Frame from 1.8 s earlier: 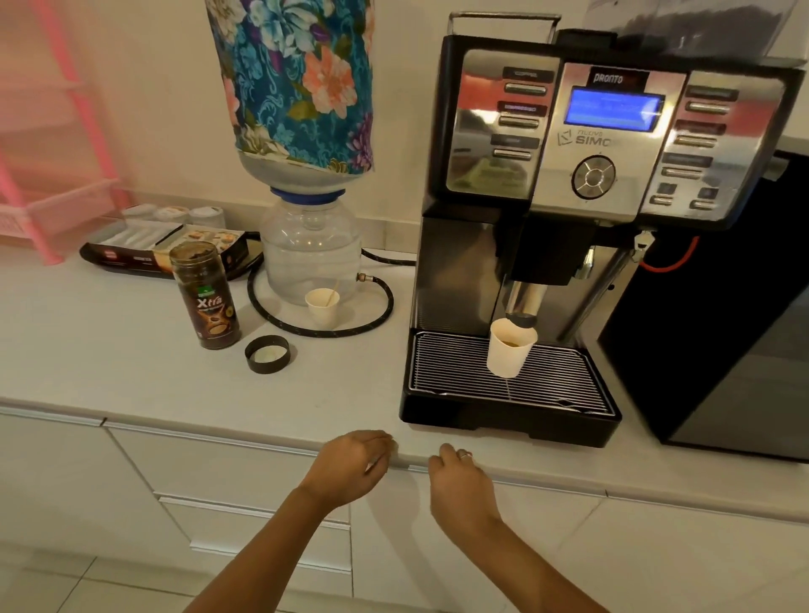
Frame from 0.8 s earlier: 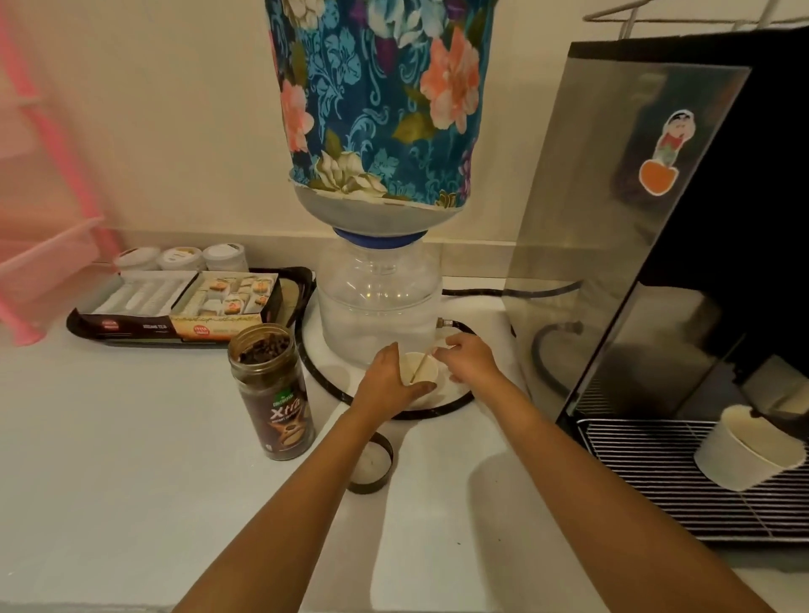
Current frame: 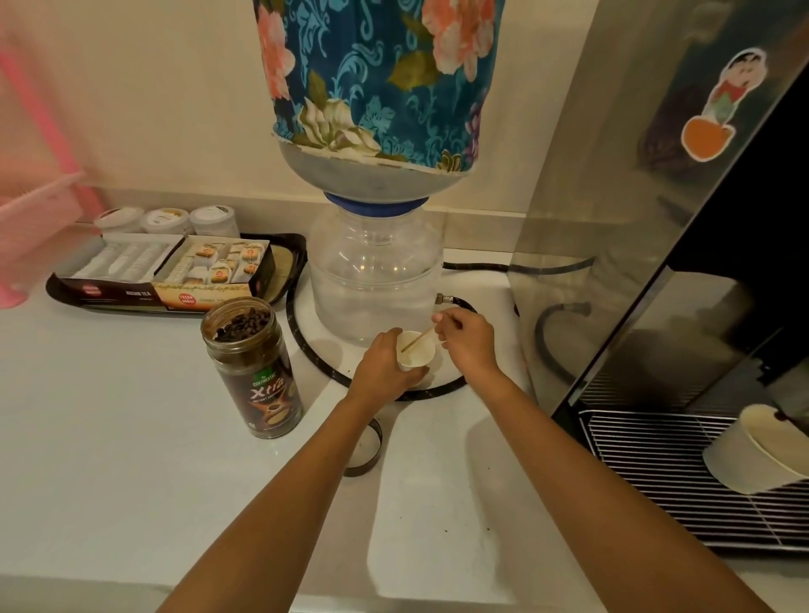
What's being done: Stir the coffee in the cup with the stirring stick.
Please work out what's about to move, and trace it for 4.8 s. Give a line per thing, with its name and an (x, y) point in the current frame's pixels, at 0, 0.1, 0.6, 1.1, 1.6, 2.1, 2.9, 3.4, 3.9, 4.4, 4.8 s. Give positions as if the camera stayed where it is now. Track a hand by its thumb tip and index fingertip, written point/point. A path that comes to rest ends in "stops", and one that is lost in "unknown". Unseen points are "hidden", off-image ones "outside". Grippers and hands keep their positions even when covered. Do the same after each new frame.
wooden stirring stick: (421, 336) (426, 331) (436, 320) (536, 397) (742, 520) outside outside outside outside (716, 457) (698, 457)
white paper cup of coffee: (756, 451) (756, 451) (756, 451) (756, 451) (756, 451) (756, 451) (760, 452) (754, 451) (686, 468) (683, 474) (683, 476)
left hand: (429, 370)/(402, 332) (432, 371)/(400, 328) (427, 376)/(390, 333) (509, 458)/(498, 462) (678, 533)/(677, 516) outside/(741, 505) outside/(755, 410) outside/(753, 407) (755, 498)/(694, 428) (752, 503)/(690, 431) (749, 506)/(692, 431)
right hand: (442, 316)/(432, 323) (454, 312)/(441, 317) (477, 324)/(470, 322) (601, 414)/(580, 398) outside outside outside outside outside (734, 454)/(705, 442) (734, 445)/(704, 434)

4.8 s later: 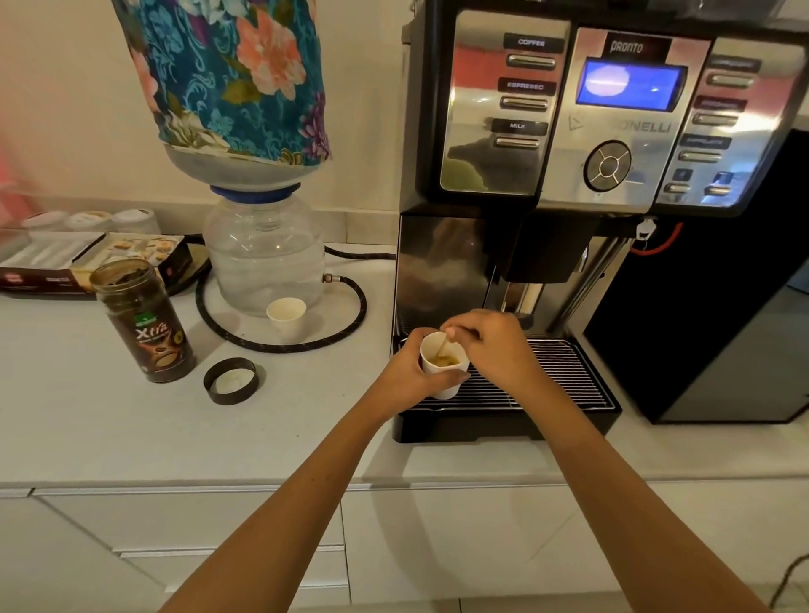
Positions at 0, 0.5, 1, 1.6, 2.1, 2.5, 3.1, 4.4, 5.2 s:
wooden stirring stick: (442, 344) (450, 347) (456, 347) (463, 343) (456, 342) (454, 344) (460, 345) (488, 338) (444, 302)
left hand: (467, 370)/(444, 330) (468, 371)/(447, 329) (469, 372)/(448, 329) (472, 370)/(449, 325) (472, 368)/(450, 326) (472, 369)/(450, 327) (472, 370)/(449, 328) (471, 364)/(443, 323) (433, 354)/(406, 317)
right hand: (452, 328)/(441, 326) (454, 333)/(445, 329) (459, 333)/(451, 333) (472, 319)/(463, 320) (464, 325)/(454, 325) (462, 328)/(451, 325) (468, 326)/(458, 329) (510, 319)/(502, 317) (493, 300)/(478, 295)

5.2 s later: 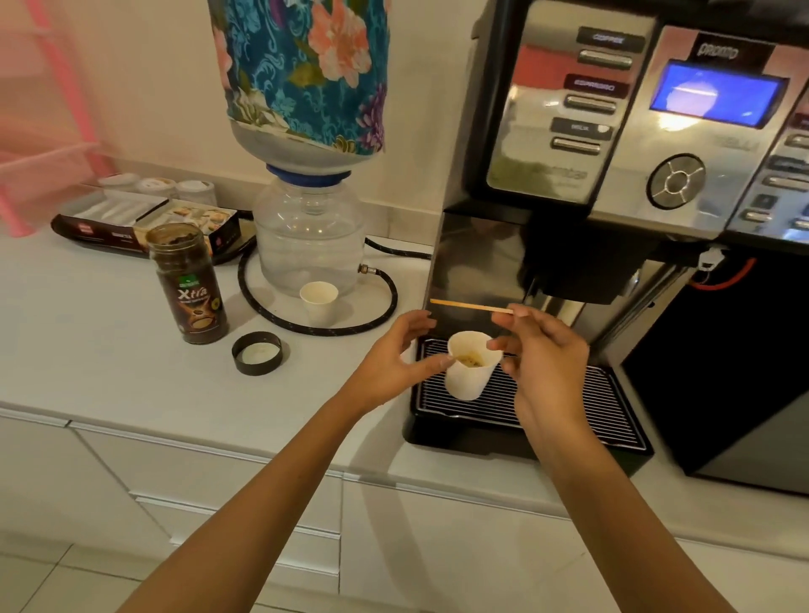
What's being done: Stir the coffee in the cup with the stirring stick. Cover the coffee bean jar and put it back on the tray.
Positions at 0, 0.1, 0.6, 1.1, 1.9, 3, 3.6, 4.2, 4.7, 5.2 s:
wooden stirring stick: (473, 306) (439, 296) (317, 268) (319, 289) hidden (315, 291) stops
dark brown jar lid: (258, 353) (258, 353) (258, 353) (258, 353) (258, 353) (179, 210) (170, 235) stops
left hand: (453, 357)/(433, 316) (406, 340)/(396, 314) (281, 400)/(293, 385) (281, 398)/(294, 382) (257, 378)/(263, 377) (186, 276)/(177, 232) (187, 273)/(174, 232) (190, 273)/(178, 233) (190, 274)/(180, 234) (192, 277)/(183, 238)
right hand: (525, 311)/(510, 304) (479, 300)/(467, 295) (344, 267)/(336, 265) (336, 279)/(331, 280) (258, 305)/(277, 286) (163, 236)/(165, 178) (136, 245)/(158, 221) (136, 248)/(144, 235) (134, 245)/(145, 231) (136, 243)/(158, 225)

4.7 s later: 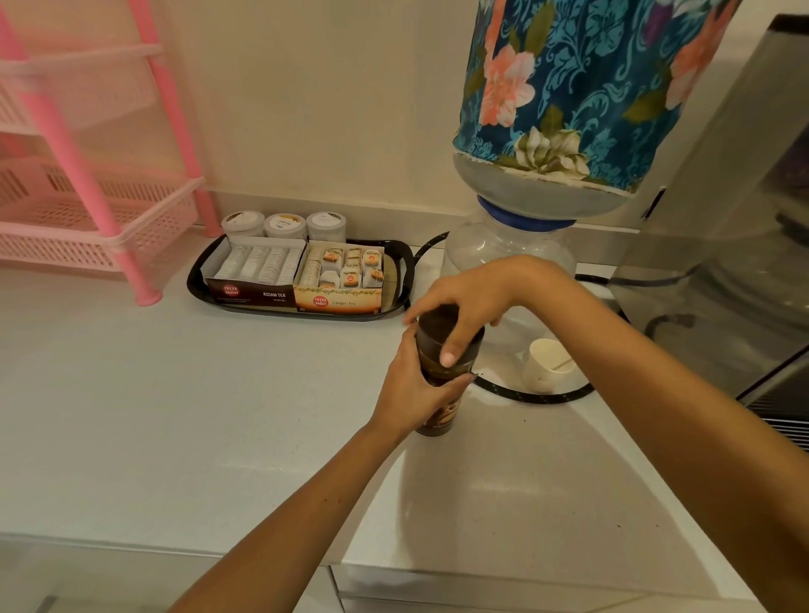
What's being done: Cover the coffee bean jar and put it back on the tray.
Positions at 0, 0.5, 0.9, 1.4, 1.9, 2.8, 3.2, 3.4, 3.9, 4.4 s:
glass coffee bean jar: (442, 379) (443, 379) (443, 378) (440, 381) (441, 381) (435, 366) (400, 249) (387, 200) (368, 191) (365, 207)
dark brown jar lid: (447, 331) (449, 331) (450, 330) (444, 338) (442, 338) (438, 320) (405, 193) (391, 151) (368, 150) (364, 172)
left hand: (475, 374)/(431, 316) (475, 376)/(433, 320) (474, 378)/(434, 326) (472, 377)/(436, 320) (473, 378)/(437, 329) (447, 391)/(427, 348) (376, 332)/(370, 308) (354, 353)/(358, 340) (349, 346)/(360, 329) (350, 351)/(361, 335)
right hand: (435, 355)/(408, 323) (434, 351)/(414, 310) (410, 334)/(441, 309) (418, 353)/(412, 314) (409, 331)/(421, 306) (412, 365)/(443, 309) (374, 232)/(414, 191) (362, 186)/(405, 155) (346, 176)/(382, 157) (345, 196)/(377, 180)

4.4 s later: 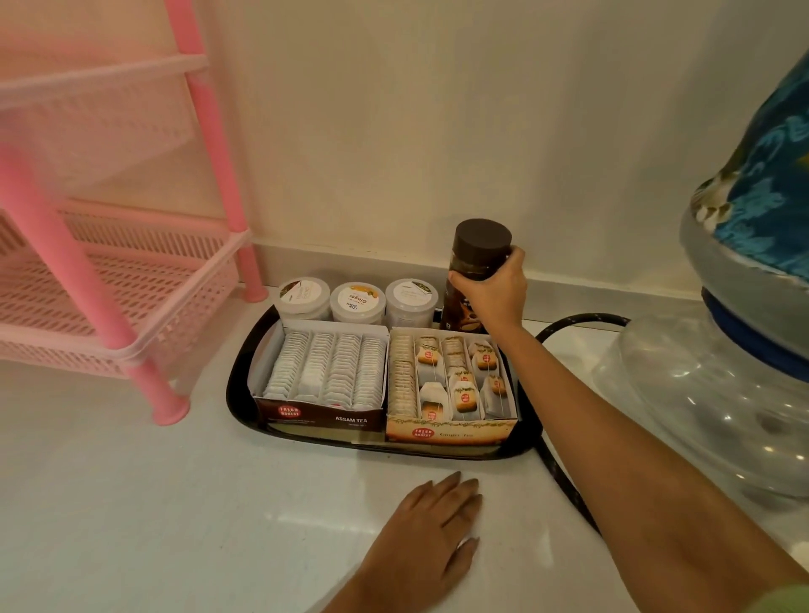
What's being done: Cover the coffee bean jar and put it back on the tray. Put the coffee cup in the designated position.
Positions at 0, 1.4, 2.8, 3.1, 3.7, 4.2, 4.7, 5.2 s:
dark brown jar lid: (483, 239) (490, 257) stops
left hand: (476, 536)/(482, 494) (486, 549)/(489, 505) outside outside outside outside unknown
right hand: (452, 272)/(497, 249) (529, 458)/(531, 438) outside outside outside outside unknown

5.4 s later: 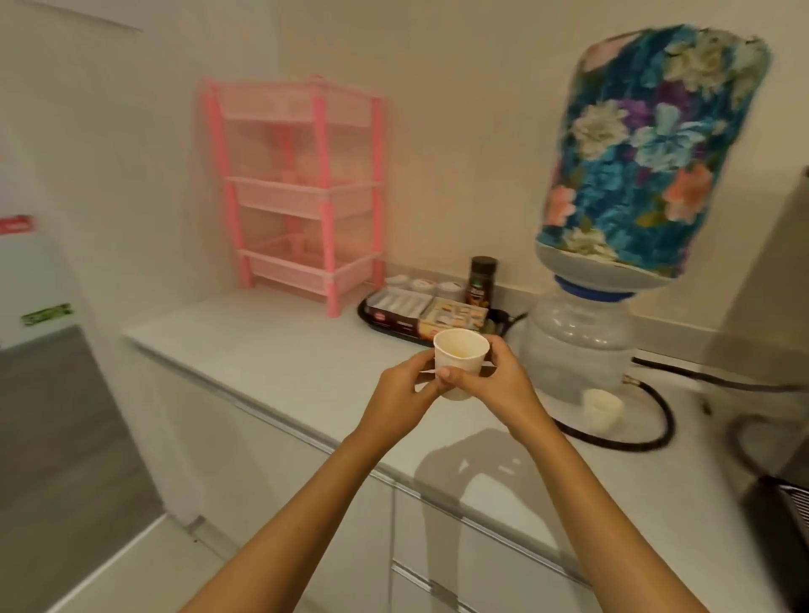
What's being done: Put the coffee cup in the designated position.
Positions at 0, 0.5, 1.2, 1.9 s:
white paper cup of coffee: (460, 361) (201, 269) (176, 210) (186, 284)
left hand: (446, 369)/(441, 346) (193, 274)/(195, 260) (172, 214)/(167, 202) (187, 287)/(178, 279)
right hand: (433, 365)/(456, 332) (175, 273)/(202, 249) (164, 211)/(174, 198) (179, 291)/(185, 277)

